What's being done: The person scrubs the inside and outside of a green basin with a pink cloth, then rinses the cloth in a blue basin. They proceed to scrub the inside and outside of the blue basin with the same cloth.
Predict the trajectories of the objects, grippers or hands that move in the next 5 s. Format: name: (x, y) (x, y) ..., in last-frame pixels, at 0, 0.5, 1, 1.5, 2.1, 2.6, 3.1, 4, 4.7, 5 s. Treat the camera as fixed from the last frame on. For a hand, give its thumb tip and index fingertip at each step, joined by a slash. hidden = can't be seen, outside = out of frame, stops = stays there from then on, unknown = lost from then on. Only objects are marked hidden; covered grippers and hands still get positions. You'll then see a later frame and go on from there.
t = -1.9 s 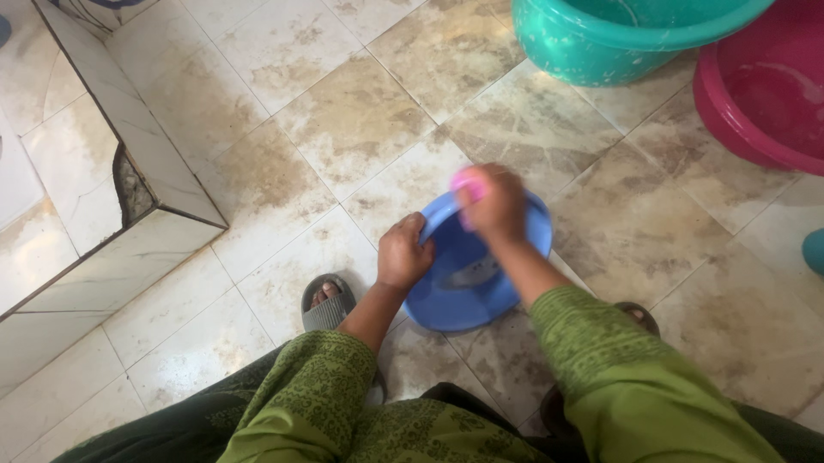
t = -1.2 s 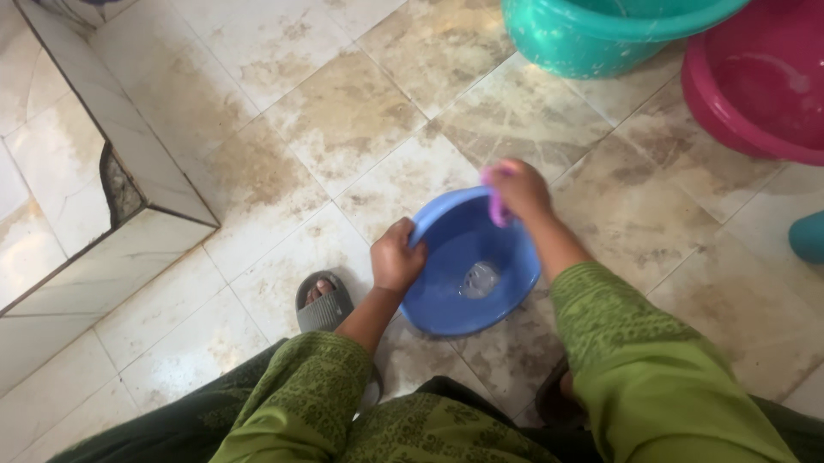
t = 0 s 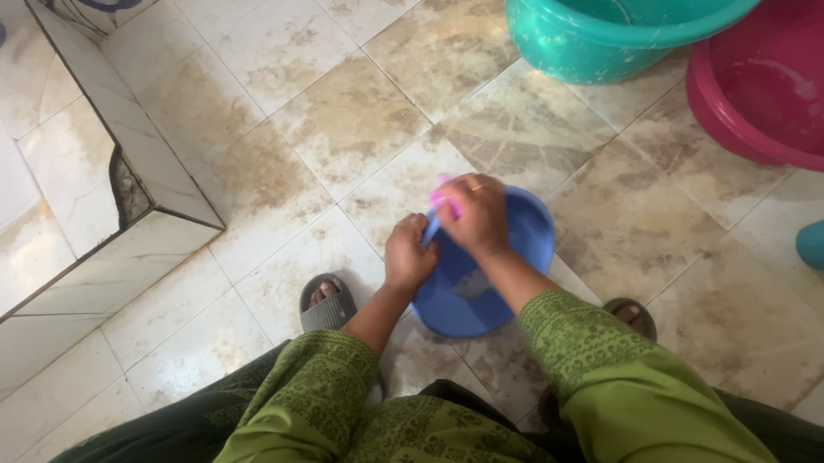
blue plastic basin: (484, 264) (472, 239) (504, 207) (516, 197) (474, 178) (436, 182) (458, 186) (450, 170) (456, 152) (431, 172)
pink cloth: (447, 198) (504, 234) (440, 210) (469, 163) (501, 181) (436, 225) (412, 223) (433, 244) (432, 221) (468, 240)
left hand: (435, 241)/(429, 228) (415, 234)/(411, 217) (431, 214)/(426, 196) (432, 198)/(430, 183) (402, 193)/(395, 186) (370, 175)/(362, 172) (386, 185)/(372, 168) (375, 183)/(363, 149) (390, 188)/(364, 155) (354, 183)/(342, 146)
right hand: (444, 199)/(444, 193) (509, 225)/(506, 215) (453, 206)/(443, 182) (461, 182)/(454, 155) (482, 189)/(486, 169) (453, 239)/(452, 221) (421, 243)/(422, 222) (454, 255)/(440, 240) (454, 234)/(450, 220) (492, 236)/(476, 233)

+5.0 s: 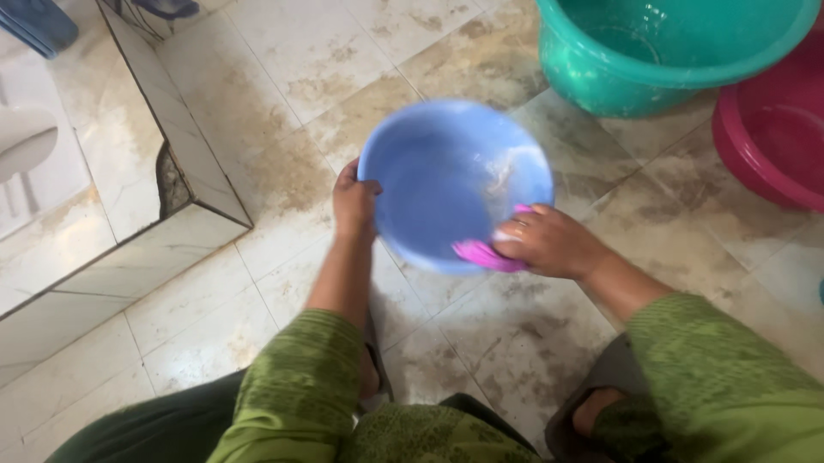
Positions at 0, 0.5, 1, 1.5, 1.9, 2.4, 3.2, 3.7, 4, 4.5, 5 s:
blue plastic basin: (456, 186) (468, 162) (507, 190) (535, 217) (540, 204) (545, 228) (540, 212) (538, 214) (550, 231) (500, 204) (485, 202)
pink cloth: (488, 253) (478, 245) (491, 223) (525, 177) (466, 232) (514, 184) (463, 233) (490, 216) (483, 227) (453, 233) (452, 245)
left hand: (382, 191)/(373, 156) (396, 185)/(382, 165) (415, 191)/(411, 189) (455, 213)/(450, 213) (452, 206)/(448, 200) (458, 215)/(451, 207) (458, 210)/(452, 203) (454, 216)/(445, 217) (466, 220)/(460, 220) (436, 201)/(435, 188) (421, 192)/(404, 170)
right hand: (512, 251)/(497, 247) (490, 244)/(479, 239) (503, 205)/(513, 164) (528, 189)/(508, 164) (475, 231)/(452, 203) (515, 204)/(502, 182) (465, 236)/(456, 219) (505, 240)/(475, 225) (499, 253)/(476, 240) (442, 253)/(438, 227) (451, 257)/(451, 237)

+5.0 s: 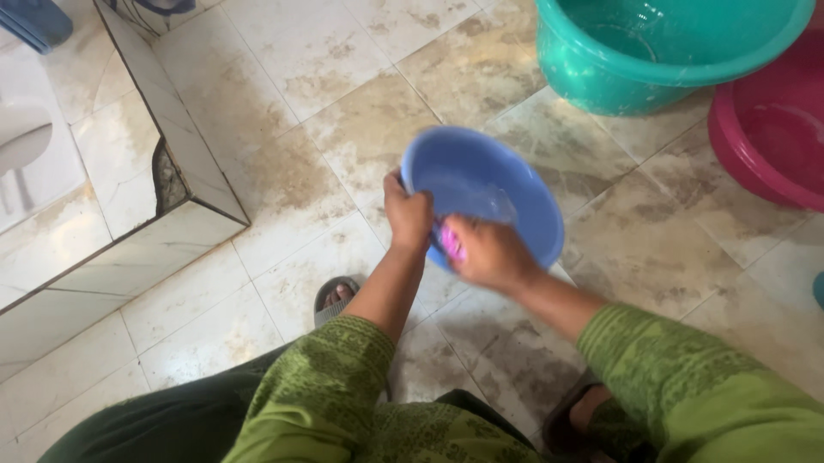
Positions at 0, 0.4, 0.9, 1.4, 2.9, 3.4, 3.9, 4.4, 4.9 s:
blue plastic basin: (483, 199) (478, 189) (487, 190) (530, 214) (454, 149) (463, 217) (463, 219) (467, 219) (462, 204)
pink cloth: (451, 242) (456, 246) (456, 255) (474, 271) (571, 189) (489, 170) (468, 189) (477, 190) (452, 206)
left hand: (418, 190)/(402, 168) (421, 201)/(396, 170) (428, 199)/(414, 161) (454, 210)/(447, 175) (355, 159)/(382, 160) (440, 180)/(436, 199) (441, 170)/(443, 195) (446, 174)/(448, 198) (438, 148)/(437, 173)
right hand: (449, 254)/(449, 234) (459, 247)/(452, 230) (448, 275)/(444, 236) (487, 267)/(474, 261) (577, 160)/(578, 159) (498, 168)/(494, 174) (456, 188)/(461, 180) (464, 194)/(468, 188) (443, 229)/(436, 210)

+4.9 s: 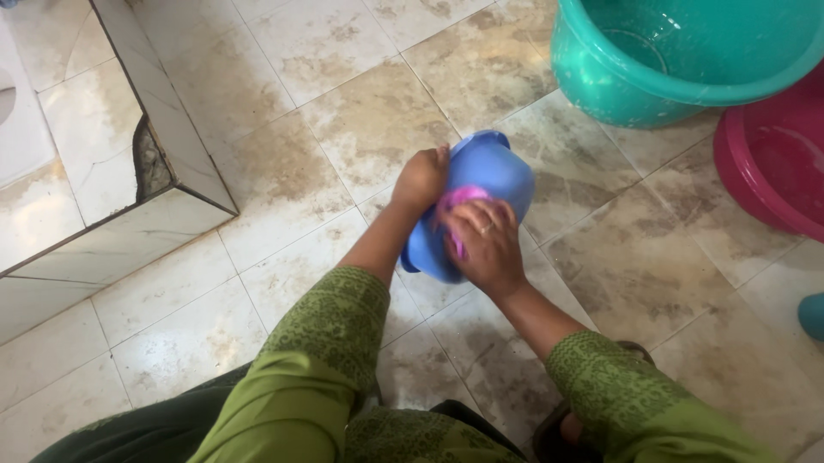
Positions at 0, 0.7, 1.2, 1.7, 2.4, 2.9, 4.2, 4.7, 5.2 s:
blue plastic basin: (469, 206) (460, 206) (462, 220) (458, 221) (464, 225) (460, 232) (434, 253) (458, 254) (457, 256)
pink cloth: (461, 212) (460, 204) (480, 182) (477, 188) (503, 164) (502, 172) (490, 204) (526, 200) (530, 208)
left hand: (448, 145)/(444, 170) (427, 151)/(429, 174) (444, 168)/(443, 191) (432, 172)/(434, 194) (438, 184)/(439, 201) (437, 190)/(439, 207) (436, 187)/(414, 211) (443, 195)/(430, 216) (437, 198)/(429, 217)
right hand: (449, 235)/(444, 216) (449, 204)/(452, 186) (468, 184)/(479, 178) (469, 192)/(481, 174) (488, 165)/(497, 158) (488, 172)/(500, 168) (482, 201)/(491, 194) (495, 184)/(503, 189) (501, 187)/(506, 197)

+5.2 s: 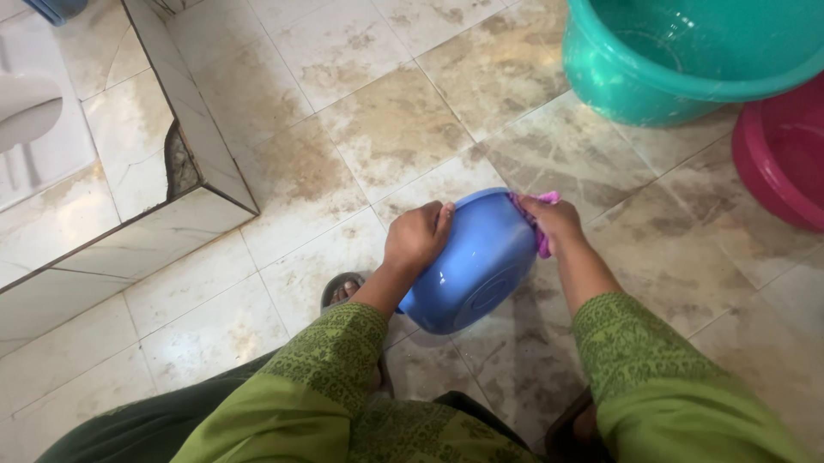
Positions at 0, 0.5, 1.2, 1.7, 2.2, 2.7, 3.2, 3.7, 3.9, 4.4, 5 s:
blue plastic basin: (469, 261) (466, 260) (459, 308) (471, 255) (476, 275) (475, 273) (474, 271) (476, 269) (481, 265) (537, 239) (532, 210)
pink cloth: (541, 215) (536, 209) (517, 242) (523, 200) (535, 209) (524, 202) (529, 220) (539, 218) (527, 208) (620, 161) (582, 160)
left hand: (449, 205)/(441, 224) (443, 205)/(437, 222) (447, 235)/(431, 249) (440, 229)/(439, 230) (455, 217)/(450, 226) (452, 219)/(448, 230) (448, 215)/(444, 227) (463, 219)/(448, 228) (463, 211)/(448, 221) (513, 201)/(505, 208) (509, 169)/(510, 179)
right hand: (512, 194)/(517, 205) (510, 189)/(513, 196) (499, 230)/(503, 236) (511, 194)/(522, 194) (511, 204)/(529, 212) (504, 205)/(517, 211) (507, 202)/(512, 206) (525, 202)/(526, 210) (522, 207)/(529, 205) (608, 156)/(609, 150) (569, 173)/(581, 150)

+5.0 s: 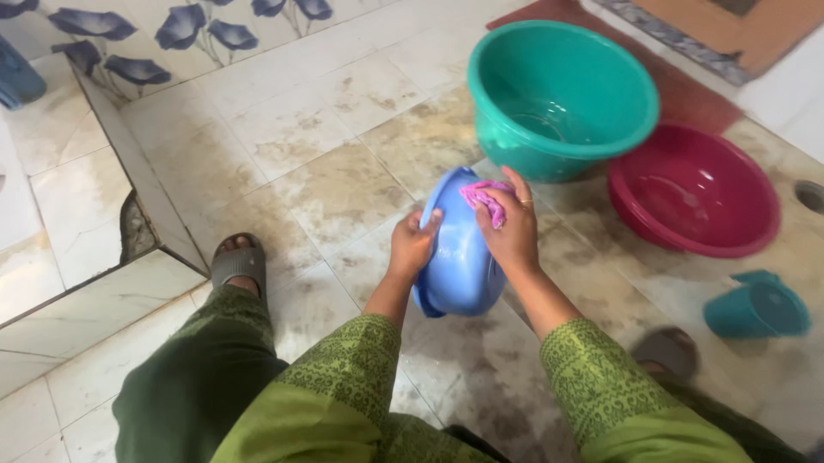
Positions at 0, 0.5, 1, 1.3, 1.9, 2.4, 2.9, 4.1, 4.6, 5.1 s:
blue plastic basin: (460, 244) (427, 255) (445, 262) (449, 259) (441, 264) (443, 262) (449, 264) (452, 274) (433, 288) (437, 286)
pink cloth: (487, 199) (463, 209) (483, 224) (490, 226) (448, 246) (476, 226) (508, 236) (514, 254) (444, 254) (454, 249)
left hand: (438, 213)/(439, 222) (390, 219)/(386, 249) (420, 220)/(415, 243) (428, 224)/(426, 244) (428, 224)/(428, 238) (426, 222)/(424, 237) (427, 228)/(426, 241) (432, 243)/(425, 252) (423, 235)/(416, 260) (422, 242)/(417, 262)
right hand: (479, 209)/(485, 192) (458, 212)/(466, 201) (468, 220)/(480, 219) (464, 220)/(472, 219) (439, 250)/(446, 243) (471, 222)/(473, 219) (486, 220)/(488, 219) (504, 235)/(504, 239) (439, 258)/(442, 250) (449, 251)/(456, 245)

